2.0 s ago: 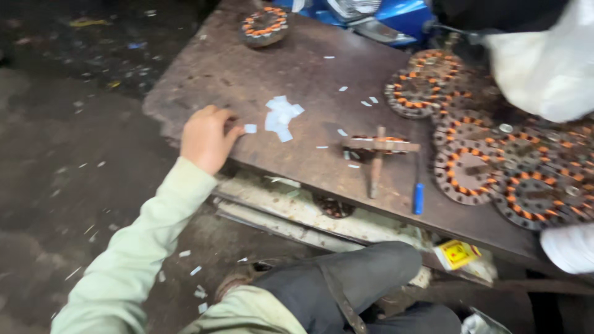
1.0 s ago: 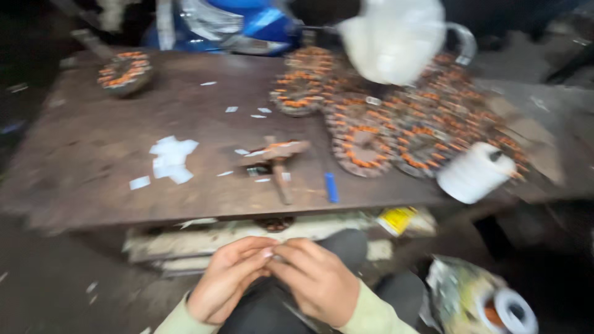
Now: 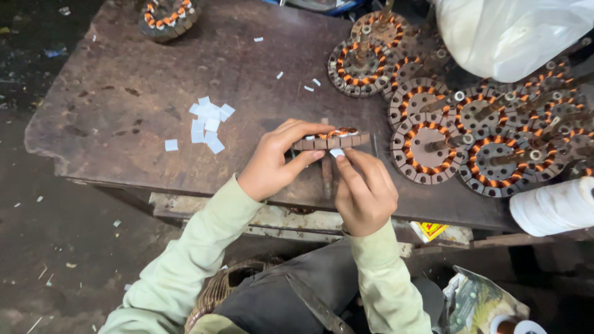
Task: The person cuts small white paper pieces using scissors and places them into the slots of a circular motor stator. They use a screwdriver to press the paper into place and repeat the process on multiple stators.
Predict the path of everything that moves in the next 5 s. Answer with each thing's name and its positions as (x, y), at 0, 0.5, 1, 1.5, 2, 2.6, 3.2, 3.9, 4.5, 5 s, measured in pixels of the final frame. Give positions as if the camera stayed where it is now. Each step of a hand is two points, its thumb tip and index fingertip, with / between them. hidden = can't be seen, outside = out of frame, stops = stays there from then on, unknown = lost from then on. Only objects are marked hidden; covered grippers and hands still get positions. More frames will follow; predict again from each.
copper-wound stator with white paper inserts: (331, 141) (331, 141) (332, 141) (332, 141) (332, 141) (332, 141) (336, 141) (344, 141) (343, 140) (337, 142)
small white paper piece: (337, 152) (333, 155) (335, 155) (338, 156) (335, 156) (335, 156) (337, 153) (345, 151) (344, 150) (342, 137)
left hand: (318, 155)/(326, 129) (319, 155)/(329, 128) (322, 155)/(331, 129) (323, 156)/(333, 129) (321, 156)/(332, 129) (323, 156)/(333, 128) (326, 154)/(337, 126) (335, 153)/(346, 127) (331, 162)/(344, 129) (338, 152)/(337, 132)
right hand: (346, 167)/(340, 154) (349, 176)/(340, 161) (350, 171)/(341, 157) (352, 172)/(344, 157) (349, 175)/(343, 158) (348, 176)/(341, 158) (340, 172)/(335, 156) (343, 165)/(340, 152) (342, 166)/(337, 147) (338, 157)/(350, 128)

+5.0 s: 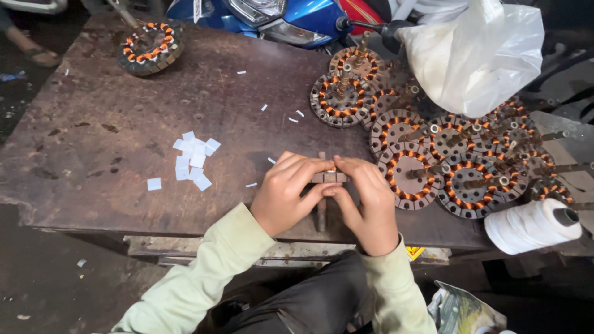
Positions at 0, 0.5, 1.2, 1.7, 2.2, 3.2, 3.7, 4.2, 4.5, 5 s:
copper-wound stator with white paper inserts: (327, 176) (329, 177) (332, 181) (328, 180) (323, 176) (293, 136) (280, 151) (282, 151) (258, 109) (216, 49)
dark grey copper-wound stator: (150, 48) (150, 48) (150, 48) (150, 48) (150, 48) (150, 48) (150, 48) (166, 50) (160, 41) (160, 42)
small white paper piece: (331, 171) (333, 171) (339, 201) hidden hidden hidden hidden hidden hidden hidden
left hand: (328, 186)/(326, 166) (325, 186)/(327, 166) (321, 214)/(333, 187) (321, 193)/(330, 174) (320, 185)/(323, 166) (288, 140)/(275, 120) (154, 69)/(138, 53) (153, 34)/(144, 27) (160, 33)/(148, 18) (140, 31)/(146, 8)
right hand: (328, 190)/(339, 162) (329, 186)/(342, 164) (327, 211)/(343, 185) (324, 198)/(337, 174) (316, 195)/(333, 162) (312, 151)/(320, 171) (304, 123)/(306, 138) (302, 121)/(309, 145) (274, 78)/(289, 110) (234, 16)/(239, 44)

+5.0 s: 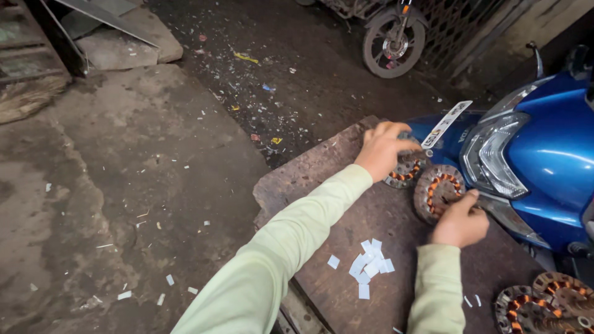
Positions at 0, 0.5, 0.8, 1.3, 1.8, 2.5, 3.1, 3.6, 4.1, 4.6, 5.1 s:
copper-wound stator with white paper inserts: (440, 194) (426, 178) (428, 182) (435, 202) stops
dark grey copper-wound stator: (405, 165) (397, 158) (403, 158) (405, 180) stops
left hand: (398, 150)/(415, 142) (388, 145)/(383, 128) (394, 154)/(387, 127) (388, 138)/(373, 103) (498, 258)/(512, 233) outside outside outside (442, 314)/(447, 323) outside/(469, 333) outside
right hand: (478, 186)/(460, 201) (457, 177)/(442, 188) (444, 176)/(431, 183) (438, 268)/(431, 277) outside outside outside unknown

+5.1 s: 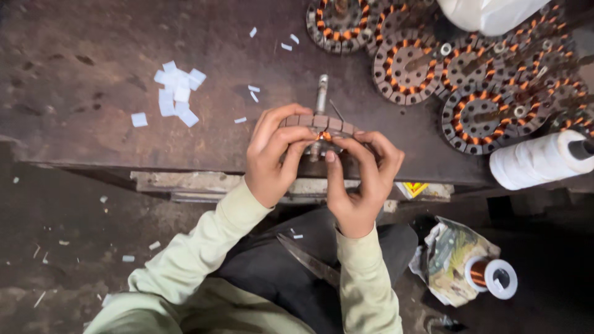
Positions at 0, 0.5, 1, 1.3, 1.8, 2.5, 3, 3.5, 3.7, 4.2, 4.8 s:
brown copper-wound stator: (321, 128) (325, 124) (317, 146) (330, 110) (316, 111) (316, 111) (316, 111) (318, 126) (323, 131) (321, 136) (327, 132)
small white paper piece: (139, 120) (139, 120) (139, 120) (139, 120) (133, 115) (258, 114) (358, 112) (339, 128) (338, 141) (338, 150) (341, 137)
left hand: (310, 138)/(307, 129) (310, 137)/(317, 128) (296, 155)/(309, 148) (313, 117)/(317, 98) (122, 143)/(144, 114) (275, 194)/(288, 191) (298, 116)/(272, 82) (319, 137)/(321, 108) (323, 142)/(331, 119) (326, 151)/(329, 125) (332, 146)/(332, 121)
right hand: (335, 147)/(343, 132) (335, 166)/(335, 151) (339, 167)/(342, 147) (339, 129)/(339, 107) (339, 212)/(345, 200) (306, 234)/(303, 224) (358, 122)/(366, 115) (354, 134)/(352, 123) (356, 151)/(349, 137) (359, 166)/(348, 151) (359, 153)/(354, 146)

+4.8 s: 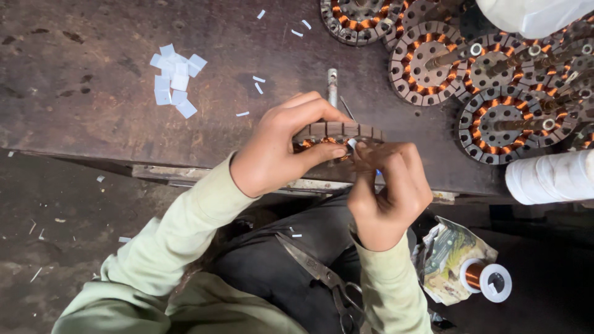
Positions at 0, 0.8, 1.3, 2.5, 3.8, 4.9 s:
brown copper-wound stator: (338, 136) (339, 132) (323, 181) (338, 130) (335, 135) (330, 141)
blue-handled screwdriver: (348, 110) (348, 110) (348, 110) (348, 110) (386, 160) (386, 113)
small white paper piece: (352, 143) (354, 136) (333, 174) (355, 132) (351, 133) (352, 136)
left hand: (342, 152)/(344, 126) (357, 152)/(343, 117) (320, 195)/(329, 167) (329, 139)/(321, 115) (334, 146)/(334, 109) (337, 151)/(337, 120)
right hand: (371, 162)/(366, 156) (369, 151)/(371, 131) (325, 193)/(354, 166) (350, 151)/(353, 129) (388, 160)/(399, 161) (368, 111)/(376, 100)

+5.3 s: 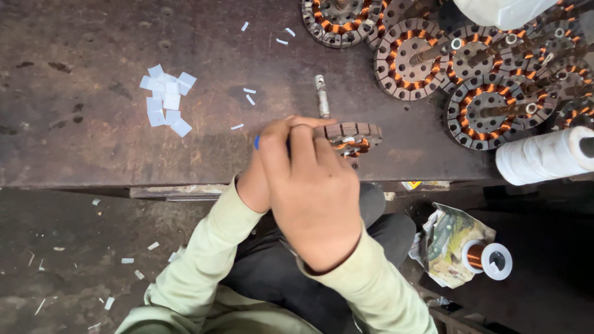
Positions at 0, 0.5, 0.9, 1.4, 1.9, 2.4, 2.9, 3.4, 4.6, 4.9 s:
brown copper-wound stator: (345, 137) (342, 140) (343, 140) (341, 140) (341, 139) (337, 126) (324, 118) stops
blue-handled screwdriver: (258, 143) (474, 146) (413, 126) (404, 127) (403, 136) (476, 156) (296, 161) stops
large metal scissors: (331, 278) (331, 278) (331, 278) (331, 278) (331, 278) (331, 278) (331, 278) (331, 278) (216, 251) (215, 230)
left hand: (321, 151)/(328, 126) (342, 156)/(336, 124) (352, 157)/(348, 121) (356, 159)/(351, 120) (353, 151)/(345, 125) (338, 121)/(329, 104) (243, 103)/(230, 76) (175, 91)/(177, 75) (199, 167)/(198, 152) (205, 172)/(203, 159)
right hand: (275, 153)/(280, 126) (539, 129)/(494, 122) (454, 115)/(452, 111) (423, 116)/(430, 109) (432, 121)/(441, 116) (495, 162)/(498, 153) (294, 166)/(303, 171) (348, 255)/(352, 241) (236, 247)/(250, 233) (214, 234)/(240, 230)

